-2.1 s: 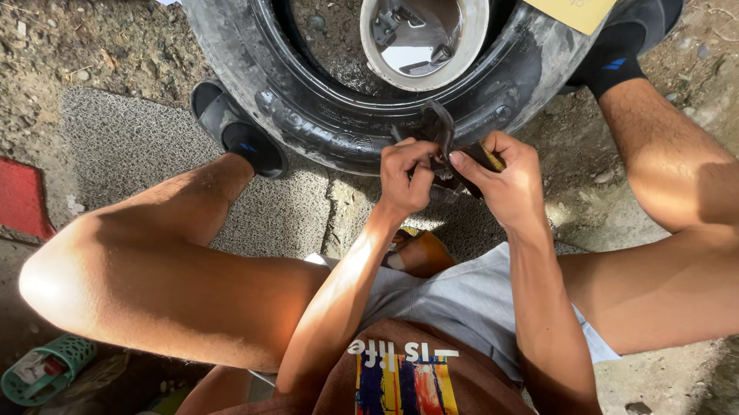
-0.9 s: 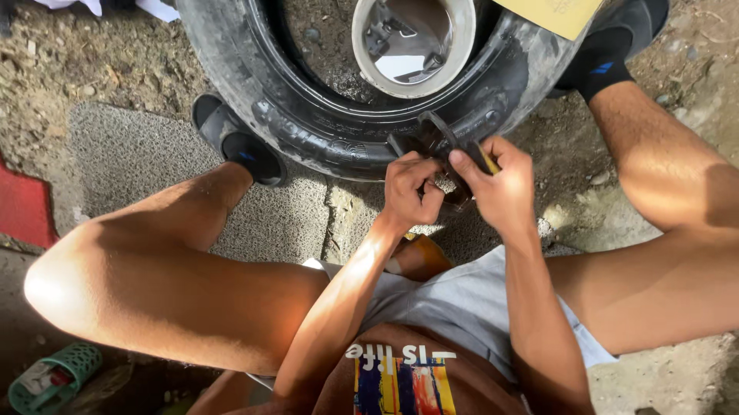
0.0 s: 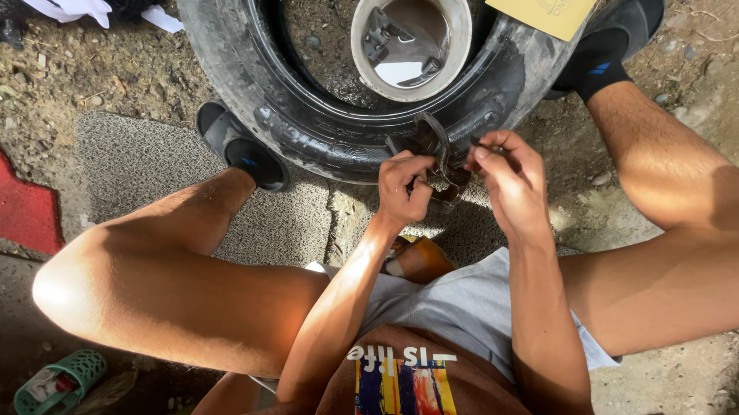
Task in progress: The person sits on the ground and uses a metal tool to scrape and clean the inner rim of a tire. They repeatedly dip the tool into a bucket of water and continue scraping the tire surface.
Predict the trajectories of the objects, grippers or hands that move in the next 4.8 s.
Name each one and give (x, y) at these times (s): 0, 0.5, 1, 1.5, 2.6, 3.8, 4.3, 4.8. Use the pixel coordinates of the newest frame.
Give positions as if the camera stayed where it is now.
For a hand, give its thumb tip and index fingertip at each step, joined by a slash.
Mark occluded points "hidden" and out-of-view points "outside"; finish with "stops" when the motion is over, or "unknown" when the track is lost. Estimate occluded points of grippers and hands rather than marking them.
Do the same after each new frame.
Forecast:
dark metal bracket: (434, 156) (428, 153) (424, 145) (423, 146) (427, 146) (440, 154) (433, 152) (405, 132)
folded piece of sandpaper: (484, 151) (472, 166) (448, 168) (457, 154) (452, 164) (487, 153) (459, 150) (447, 187)
left hand: (423, 181)/(433, 163) (430, 187)/(435, 178) (420, 180)/(425, 170) (424, 179)/(430, 174) (422, 181)/(423, 181) (437, 191)/(446, 171) (427, 202)/(436, 187) (381, 110)/(429, 110)
right hand: (480, 154)/(479, 143) (452, 155)/(466, 165) (441, 153)/(455, 166) (447, 145)/(462, 161) (448, 148)/(463, 166) (498, 128)/(479, 140) (466, 123)/(450, 132) (456, 156)/(449, 171)

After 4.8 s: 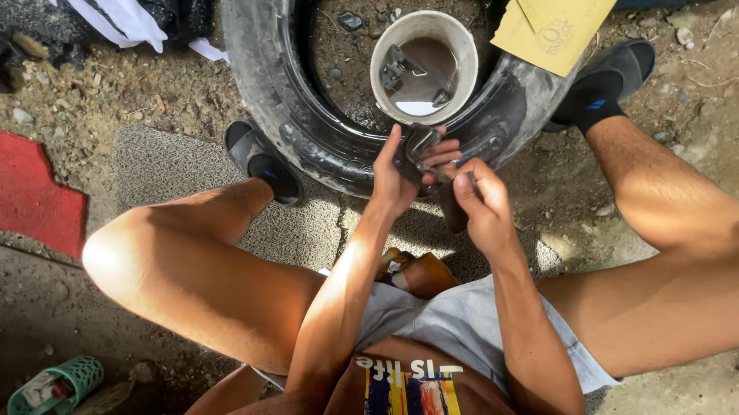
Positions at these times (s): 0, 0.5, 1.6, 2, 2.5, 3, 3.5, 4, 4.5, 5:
dark metal bracket: (417, 153) (412, 150) (436, 170) (436, 169) (435, 167) (434, 167) (430, 169) (434, 176) (436, 174) (432, 169)
folded piece of sandpaper: (454, 203) (451, 176) (450, 163) (455, 162) (459, 169) (457, 175) (455, 173) (454, 169) (458, 172) (462, 168)
left hand: (395, 133)/(439, 135) (398, 130)/(408, 114) (430, 146)/(441, 154) (431, 148)/(440, 154) (450, 152)/(445, 149) (453, 156)/(441, 152) (445, 159)/(441, 151) (433, 160)/(443, 158) (444, 156)/(437, 159) (447, 158)/(438, 160)
right hand: (462, 175)/(457, 189) (463, 147)/(450, 162) (436, 153)/(458, 175) (442, 145)/(453, 174) (459, 161)/(461, 178) (459, 160)/(465, 183) (453, 164)/(458, 183) (447, 165)/(460, 180) (462, 162)/(460, 180) (451, 164)/(450, 165)

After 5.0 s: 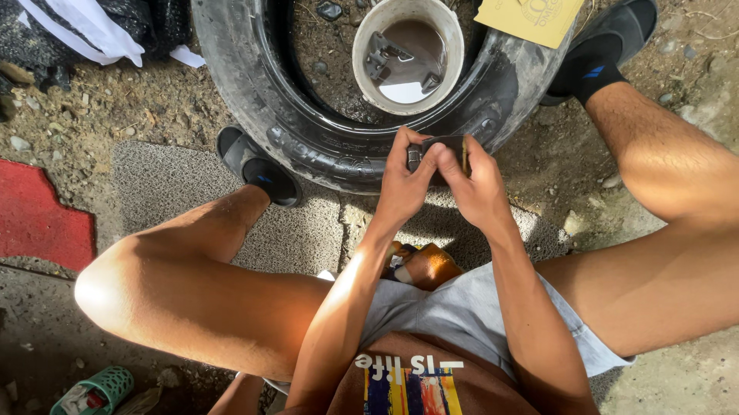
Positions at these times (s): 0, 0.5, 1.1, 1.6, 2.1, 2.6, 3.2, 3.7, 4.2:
dark metal bracket: (423, 158) (428, 167) (422, 160) (419, 154) (424, 157) (427, 160) (431, 162) (436, 169) (436, 173)
folded piece of sandpaper: (454, 153) (456, 158) (440, 165) (432, 171) (434, 169) (440, 168) (470, 191) (463, 203) (457, 204)
left hand: (437, 145)/(429, 147) (391, 141)/(440, 145) (380, 136)/(440, 139) (375, 133)/(430, 137) (376, 131)/(430, 135) (381, 131)/(433, 137) (384, 142)/(434, 140) (392, 145)/(440, 146) (394, 148)/(444, 150)
right hand: (441, 150)/(442, 151) (440, 154)/(442, 151) (415, 165)/(447, 167) (406, 175)/(436, 165) (416, 161)/(446, 158) (413, 164)/(444, 161) (477, 165)/(499, 161) (438, 195)/(446, 186) (437, 197)/(445, 186)

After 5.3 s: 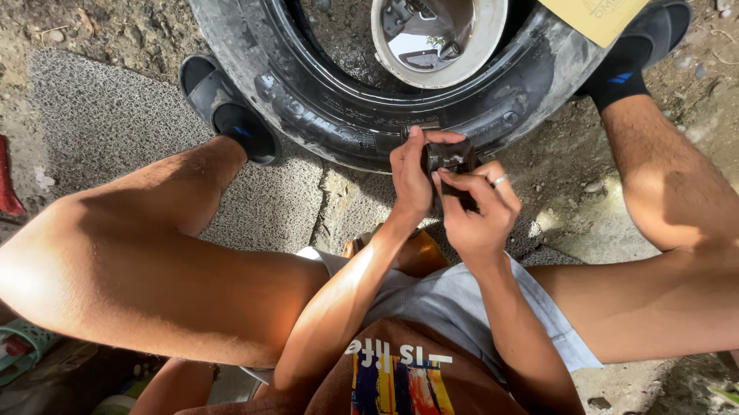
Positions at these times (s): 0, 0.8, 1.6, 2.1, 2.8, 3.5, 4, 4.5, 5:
dark metal bracket: (449, 159) (453, 161) (450, 160) (450, 160) (452, 158) (441, 156) (433, 152) stops
folded piece of sandpaper: (460, 194) (460, 194) (465, 205) (462, 194) (467, 191) (498, 195) (496, 179) (483, 169) (474, 163)
left hand: (411, 127)/(457, 140) (417, 129)/(461, 141) (414, 126)/(460, 138) (415, 127)/(459, 140) (419, 126)/(462, 139) (406, 120)/(452, 129) (426, 129)/(440, 131) (443, 131)/(443, 136) (434, 132)/(437, 135)
right hand: (445, 184)/(449, 180) (448, 182)/(453, 187) (452, 183)/(459, 185) (443, 184)/(451, 182) (453, 182)/(457, 175) (504, 175)/(517, 182) (479, 172)/(481, 169) (465, 153)/(470, 147) (458, 147)/(463, 142)

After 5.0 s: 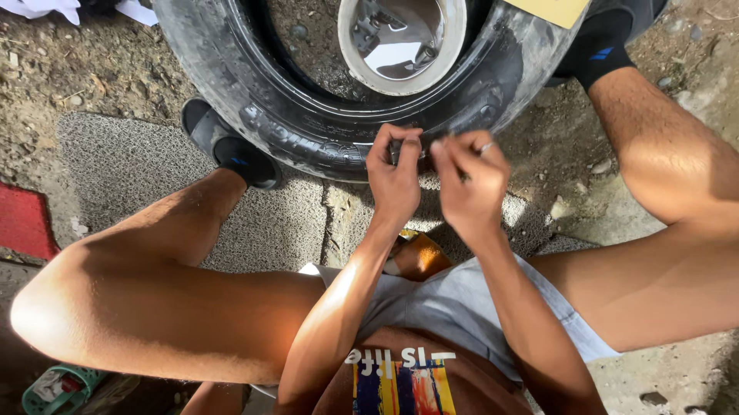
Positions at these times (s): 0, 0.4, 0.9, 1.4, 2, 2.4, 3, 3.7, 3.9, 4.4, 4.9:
folded piece of sandpaper: (453, 163) (452, 172) (447, 160) (435, 156) (436, 159) (443, 138) (436, 150) (451, 130) (448, 145) (442, 161) (448, 156)
left hand: (414, 137)/(418, 140) (413, 136)/(420, 138) (412, 134)/(418, 135) (389, 128)/(418, 137) (380, 131)/(419, 135) (394, 128)/(418, 134) (398, 131)/(423, 135) (383, 129)/(414, 131) (379, 127)/(412, 130) (391, 124)/(401, 133) (385, 128)/(387, 136)
right hand: (435, 149)/(439, 144) (439, 149)/(443, 145) (435, 137)/(438, 136) (420, 143)/(423, 138) (421, 140)/(427, 135) (427, 129)/(428, 129) (430, 127)/(434, 126) (435, 125)/(435, 120) (431, 131)/(433, 127) (429, 144)/(430, 139) (430, 143)/(432, 135)

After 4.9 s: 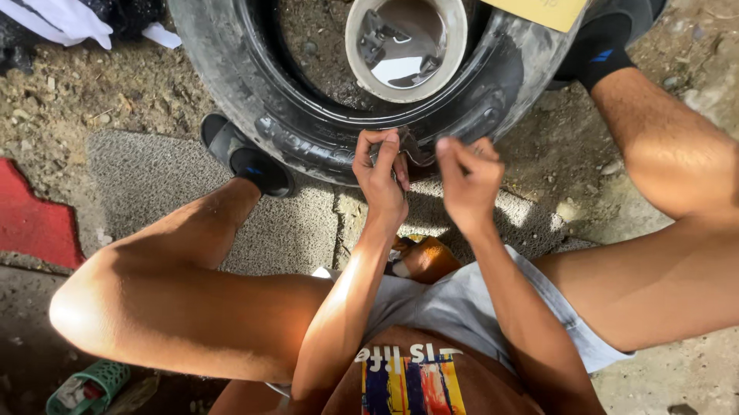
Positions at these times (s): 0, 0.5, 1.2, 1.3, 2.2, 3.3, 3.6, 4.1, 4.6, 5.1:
dark metal bracket: (408, 153) (397, 150) (379, 157) (375, 155) (364, 152) (316, 67) (310, 74) (320, 78) (325, 68) (312, 74)
folded piece of sandpaper: (455, 159) (436, 153) (421, 141) (450, 128) (425, 55) (321, 28) (391, 42) (414, 39) (395, 32) (389, 35)
left hand: (393, 134)/(395, 142) (367, 138)/(376, 142) (340, 142)/(349, 136) (330, 137)/(343, 131) (349, 120)/(349, 121) (309, 27)/(322, 40) (310, 25)/(312, 43) (307, 52)/(322, 52) (346, 61)/(337, 63) (320, 69)/(310, 74)
right hand: (437, 147)/(439, 139) (428, 135)/(429, 126) (406, 131)/(407, 128) (431, 118)/(435, 118) (411, 53)/(414, 59) (315, 33)/(311, 53) (392, 53)/(401, 55) (392, 17)/(382, 35) (389, 39)/(384, 47) (395, 52)/(380, 26)

